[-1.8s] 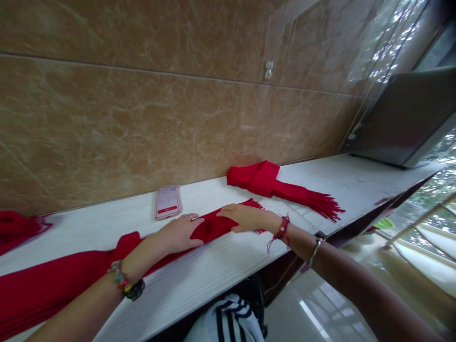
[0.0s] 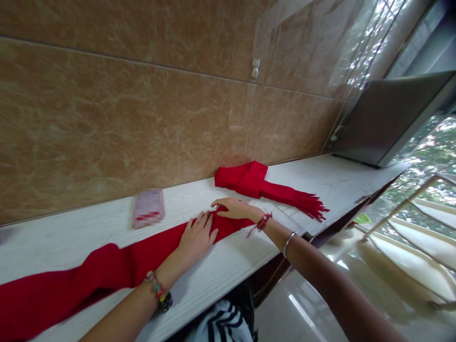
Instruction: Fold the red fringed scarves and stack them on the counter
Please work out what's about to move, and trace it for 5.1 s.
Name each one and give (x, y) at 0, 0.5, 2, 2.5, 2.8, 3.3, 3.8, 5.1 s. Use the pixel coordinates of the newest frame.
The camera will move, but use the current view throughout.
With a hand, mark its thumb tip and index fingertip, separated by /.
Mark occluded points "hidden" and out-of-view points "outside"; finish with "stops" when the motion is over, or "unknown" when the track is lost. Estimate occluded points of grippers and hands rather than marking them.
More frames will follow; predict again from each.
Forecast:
left hand: (216, 229)/(213, 216) (216, 229)/(213, 215) (215, 229)/(212, 216) (207, 222)/(209, 211) (198, 215)/(203, 211) (198, 219)/(206, 211) (210, 233)/(212, 231) (217, 234)/(217, 219)
right hand: (218, 212)/(211, 207) (237, 205)/(234, 208) (224, 212)/(222, 212) (240, 197)/(236, 199) (227, 205)/(218, 201) (221, 209)/(216, 207) (228, 220)/(222, 216) (249, 213)/(241, 216)

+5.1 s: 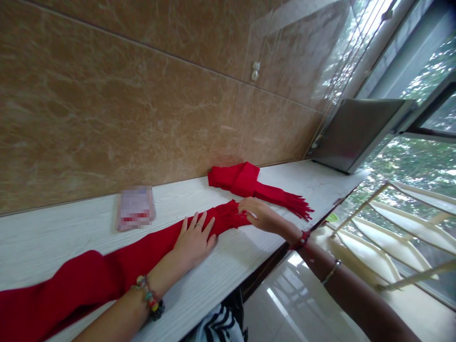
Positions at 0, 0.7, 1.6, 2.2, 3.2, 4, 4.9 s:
left hand: (214, 236)/(213, 220) (213, 235)/(213, 220) (213, 236)/(213, 220) (213, 236)/(213, 220) (213, 236)/(212, 219) (213, 237)/(212, 220) (212, 237)/(202, 218)
right hand: (246, 213)/(238, 217) (235, 212)/(229, 217) (234, 211)/(232, 215) (234, 204)/(231, 207) (236, 225)/(228, 229) (237, 222)/(232, 209) (218, 218)/(212, 206)

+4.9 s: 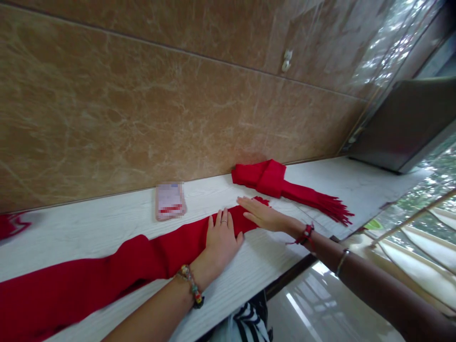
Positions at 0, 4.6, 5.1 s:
red fringed scarf: (142, 258) (104, 290) (97, 298)
right hand: (246, 214)/(239, 203) (174, 283)/(154, 265) (216, 262)/(196, 248)

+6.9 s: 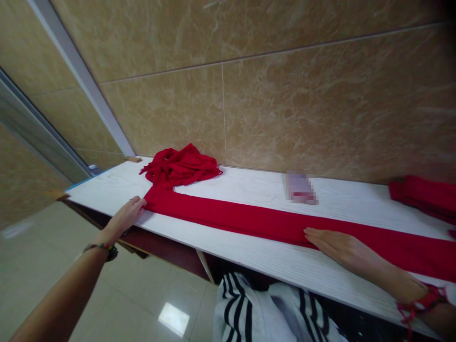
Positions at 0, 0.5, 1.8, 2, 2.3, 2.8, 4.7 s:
red fringed scarf: (264, 223) (263, 221) (264, 222) (272, 222) (275, 221) (277, 217) (296, 218)
left hand: (143, 207)/(146, 208) (181, 212)/(190, 208) (231, 222)/(235, 215) (249, 227)/(258, 217) (259, 222)/(266, 211) (326, 243)/(329, 224) (338, 260)/(333, 232)
right hand: (328, 245)/(307, 239) (280, 236)/(268, 228) (270, 246)/(260, 226) (290, 248)/(281, 224) (345, 249)/(335, 223) (402, 243)/(388, 226) outside

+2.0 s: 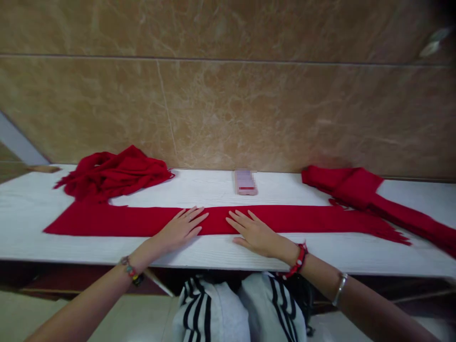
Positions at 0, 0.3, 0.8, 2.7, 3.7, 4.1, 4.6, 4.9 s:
red fringed scarf: (219, 219) (223, 218) (224, 214) (238, 212) (237, 212) (240, 212) (235, 217) (224, 220)
left hand: (200, 229)/(208, 217) (209, 222)/(216, 210) (262, 227)/(264, 211) (270, 239)/(267, 217) (301, 238)/(295, 213) (303, 239)/(295, 216) (261, 216)/(258, 197) (184, 216)/(184, 205)
right hand: (234, 240)/(227, 220) (273, 229)/(267, 209) (307, 215)/(300, 204) (337, 209)/(333, 201) (353, 215)/(346, 204) unknown

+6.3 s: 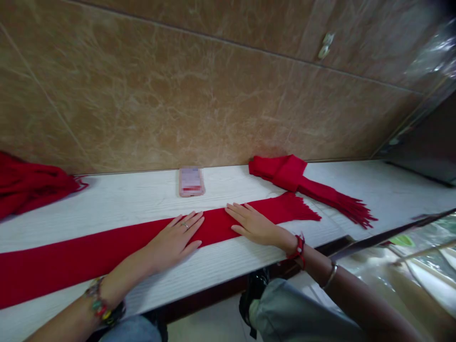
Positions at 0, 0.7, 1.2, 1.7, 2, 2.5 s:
red fringed scarf: (160, 237) (154, 244) (129, 255) (135, 252) (115, 259) (142, 249)
left hand: (202, 243)/(205, 221) (155, 256)/(161, 225) outside outside outside (23, 285)/(45, 255)
right hand: (232, 228)/(224, 211) (217, 229)/(210, 208) (123, 271)/(111, 253) (125, 271)/(114, 254) (103, 278)/(93, 257) (137, 273)/(131, 246)

